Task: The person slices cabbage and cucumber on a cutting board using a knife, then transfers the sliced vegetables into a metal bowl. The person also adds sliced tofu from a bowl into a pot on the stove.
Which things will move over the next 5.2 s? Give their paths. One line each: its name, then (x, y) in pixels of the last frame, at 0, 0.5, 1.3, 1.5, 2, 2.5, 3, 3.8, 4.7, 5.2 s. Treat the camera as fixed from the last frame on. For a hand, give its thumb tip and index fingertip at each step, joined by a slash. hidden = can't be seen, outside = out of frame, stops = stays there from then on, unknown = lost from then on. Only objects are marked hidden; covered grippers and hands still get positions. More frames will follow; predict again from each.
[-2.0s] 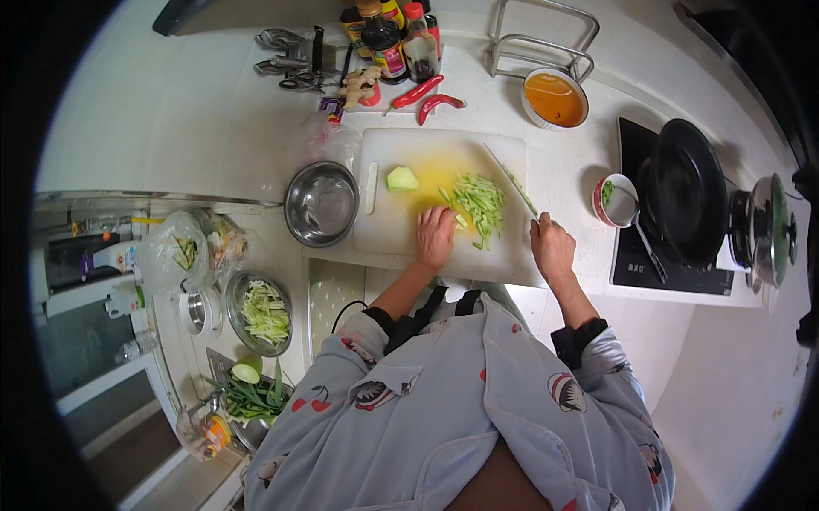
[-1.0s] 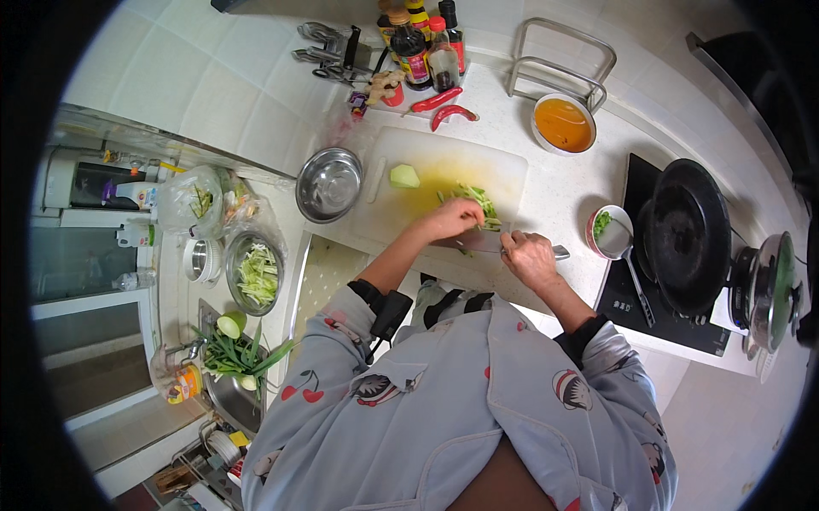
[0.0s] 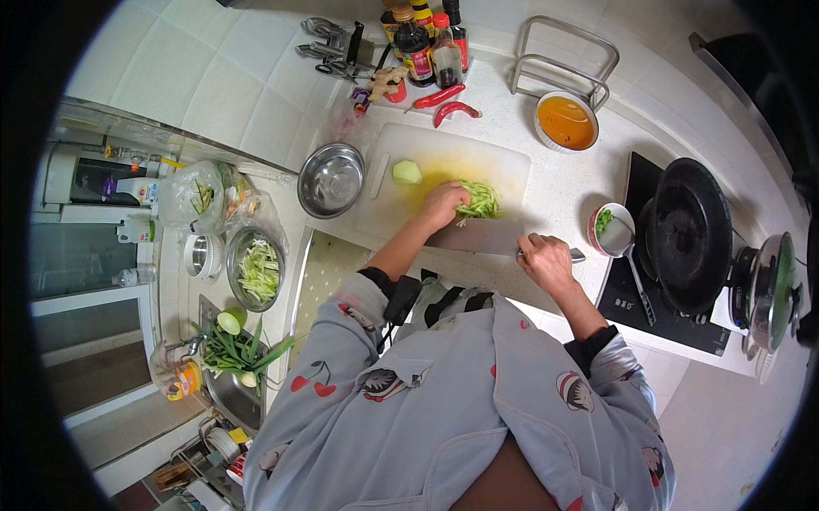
steel cleaver: (481, 236) (491, 241) (502, 226) (521, 216) (507, 211) (517, 233) (487, 226) (463, 176) (258, 243) (257, 244)
pile of green vegetable strips: (476, 199) (476, 199) (473, 213) (474, 210) (476, 211) (473, 220) (470, 217) (460, 182) (257, 265) (260, 265)
left hand: (461, 202)/(464, 201) (437, 194)/(446, 189) (461, 187)/(468, 185) (458, 201)/(455, 181) (469, 224)/(466, 180) (479, 204)/(484, 179) (478, 212)/(476, 182) (468, 179)/(454, 157) (253, 261)/(246, 258) (257, 270)/(257, 270)
right hand: (523, 255)/(528, 248) (533, 265)/(540, 258) (539, 260)/(547, 253) (541, 259)/(551, 258) (511, 257)/(520, 261) (514, 273)/(513, 283) (471, 260)/(467, 265) (458, 228)/(462, 236) (278, 261)/(281, 266) (278, 267)/(282, 269)

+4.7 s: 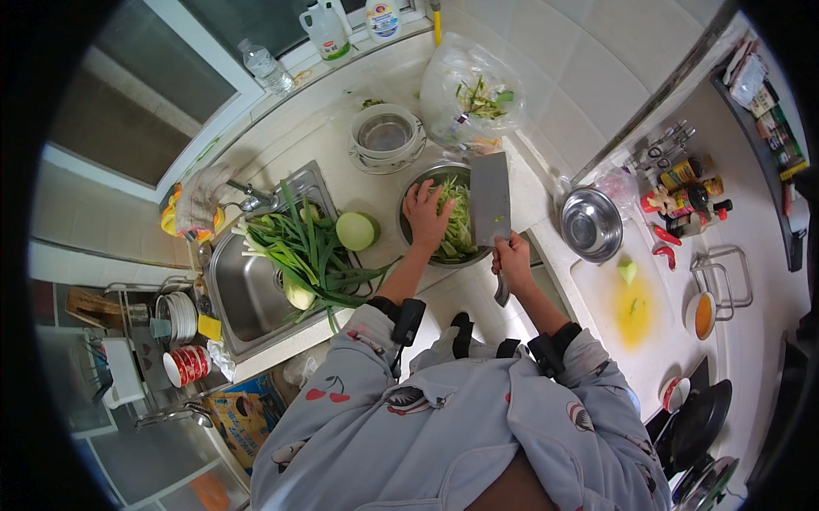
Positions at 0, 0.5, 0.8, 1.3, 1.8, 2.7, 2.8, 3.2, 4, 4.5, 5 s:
steel cleaver: (490, 201) (491, 202) (537, 229) (640, 343) (624, 318) (524, 221) (508, 209) (502, 200) (540, 225) (631, 301) (651, 353)
large green radish chunk: (357, 230) (357, 230) (357, 230) (357, 230) (357, 230) (357, 230) (357, 230) (357, 230) (368, 204) (605, 243) (634, 307)
left hand: (452, 204)/(443, 192) (444, 214)/(444, 214) (467, 210)/(478, 203) (612, 306)/(629, 298) (612, 304)/(627, 289) (494, 223)/(502, 215) (465, 224)/(475, 213) (453, 235)/(460, 226) (372, 213)/(356, 187) (588, 218)/(600, 240) (635, 285)/(628, 301)
right hand: (496, 237)/(494, 243) (493, 241)/(495, 247) (542, 276)/(539, 285) (623, 366)/(619, 367) (615, 345)/(610, 347) (534, 263)/(534, 270) (519, 251)/(519, 258) (512, 239)/(512, 247) (547, 270)/(545, 277) (617, 337)/(612, 341) (635, 378)/(630, 380)

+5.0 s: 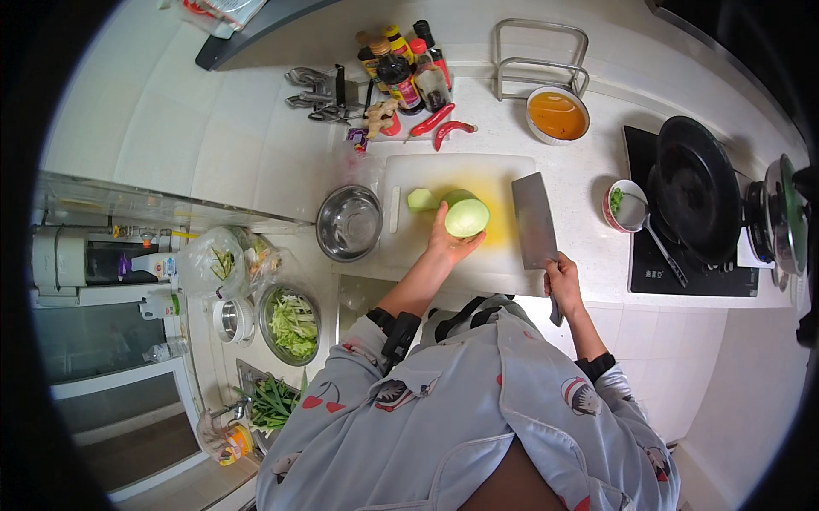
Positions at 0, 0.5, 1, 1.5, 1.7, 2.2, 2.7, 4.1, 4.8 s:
steel cleaver: (535, 221) (509, 211) (500, 217) (494, 215) (483, 214) (489, 234) (489, 227) (484, 208) (478, 203)
large green radish chunk: (465, 215) (470, 225) (472, 227) (476, 225) (479, 219) stops
left hand: (441, 201)/(466, 210) (468, 239)/(454, 236) (468, 245)/(470, 209) (477, 243)/(478, 221) (486, 241)/(482, 218) (488, 240)/(480, 220) (485, 236)/(479, 215) stops
right hand: (545, 260)/(542, 267) (526, 251)/(530, 259) (516, 253)/(522, 261) (511, 257)/(519, 262) (507, 260)/(517, 263) (510, 286)/(517, 286) (513, 279)/(518, 280) (501, 249)/(511, 252) (497, 246)/(511, 248)

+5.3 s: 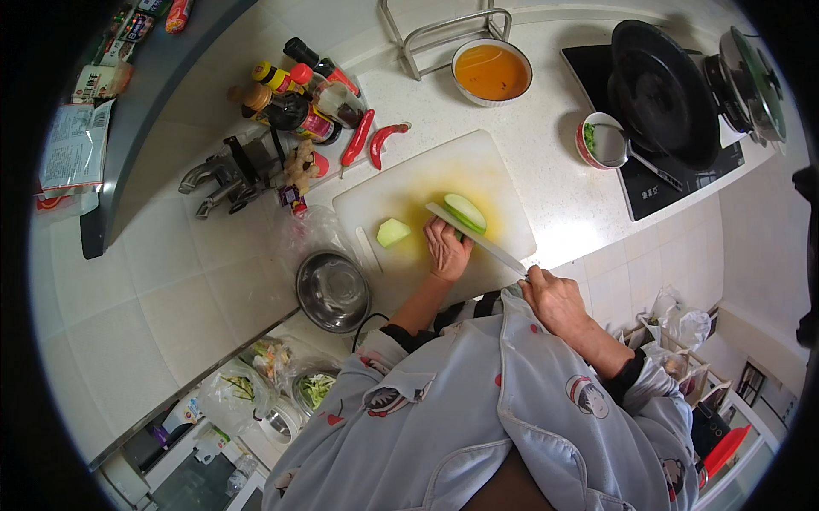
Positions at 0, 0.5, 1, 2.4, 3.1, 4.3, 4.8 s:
steel cleaver: (476, 238) (464, 222) (454, 206) (475, 237) (453, 193) (466, 235) (478, 242)
right hand: (521, 285)/(536, 282) (508, 265)/(523, 264) (491, 239)/(502, 234) (515, 279)/(529, 278) (491, 224)/(500, 224) (512, 280)/(521, 271) (519, 285)/(532, 283)

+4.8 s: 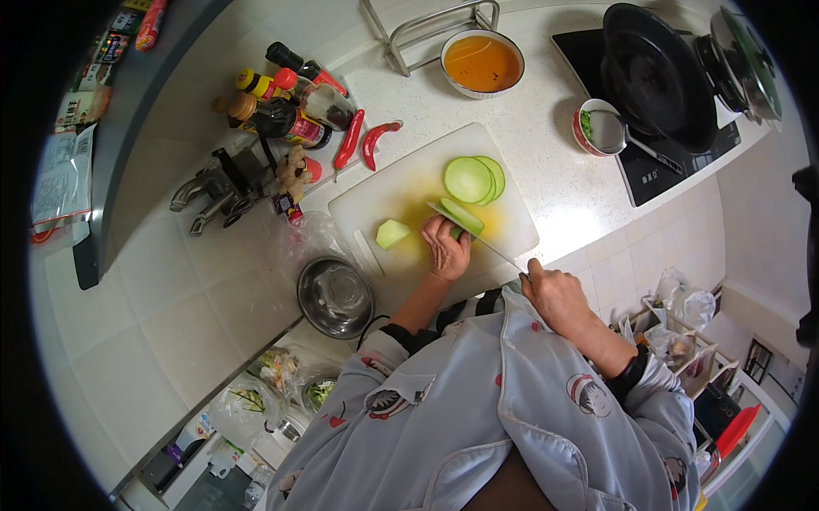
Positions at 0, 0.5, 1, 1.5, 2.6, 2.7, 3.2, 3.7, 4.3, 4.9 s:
steel cleaver: (480, 239) (453, 221) (442, 203) (464, 212) (460, 218) (462, 226) (511, 213) (530, 211) (555, 202) (546, 224)
large green radish chunk: (456, 225) (448, 221) (456, 225) (454, 219) (452, 231) (452, 229) (447, 227) (438, 228) stops
round green radish slice: hidden hidden (478, 198) (478, 198) (478, 198) (478, 198) (478, 198) (478, 198) (481, 189) (497, 211)
left hand: (465, 233)/(451, 218) (453, 228)/(438, 211) (471, 234)/(449, 214) (470, 230)/(448, 210) (467, 242)/(447, 226) (466, 242)/(447, 226) (463, 237)/(439, 213) (459, 247)/(436, 214) (467, 191)/(454, 170) (470, 203)/(468, 197)
right hand: (524, 280)/(537, 277) (500, 254)/(512, 251) (484, 234)/(493, 225) (509, 245)/(517, 238) (508, 259)/(520, 257) (511, 265)/(524, 263) (546, 262)/(554, 263) (561, 255)/(567, 253) (585, 247)/(591, 248) (586, 247)/(593, 246)

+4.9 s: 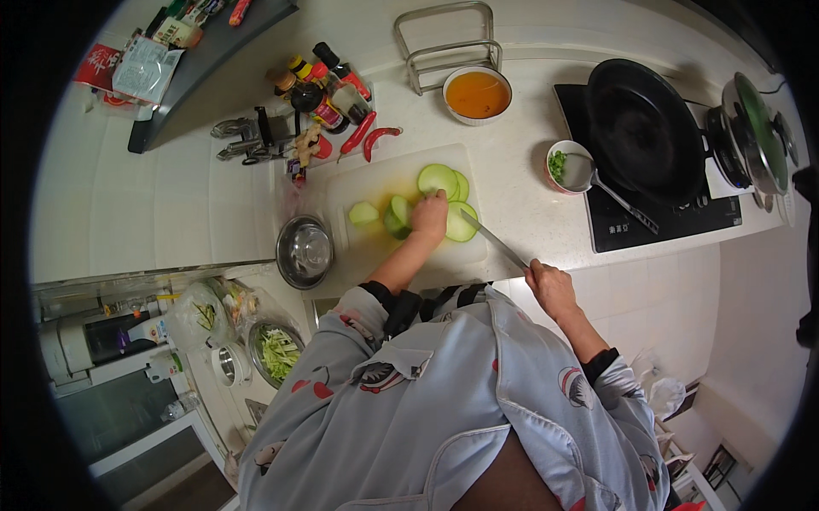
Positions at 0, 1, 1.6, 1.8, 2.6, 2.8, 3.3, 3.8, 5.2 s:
steel cleaver: (494, 240) (487, 250) (472, 244) (473, 248) (501, 253) (501, 253) (505, 242) (504, 236) (469, 245)
small cut piece of radish slice: hidden hidden hidden hidden (475, 238) (474, 241) (477, 243) (477, 242) outside
left hand: (440, 211)/(439, 206) (450, 217)/(447, 209) (450, 213)/(448, 207) (449, 206)/(450, 205) (471, 239)/(472, 230) (472, 240)/(474, 231) (472, 241)/(475, 234) (471, 245)/(468, 236) outside/(367, 504)
right hand: (527, 271)/(536, 273) (506, 289)/(515, 292) (482, 287)/(486, 291) (483, 295)/(486, 297) (512, 292)/(519, 298) (516, 289)/(524, 295) (527, 276)/(534, 280) (531, 267)/(539, 270) (513, 267)/(524, 261)

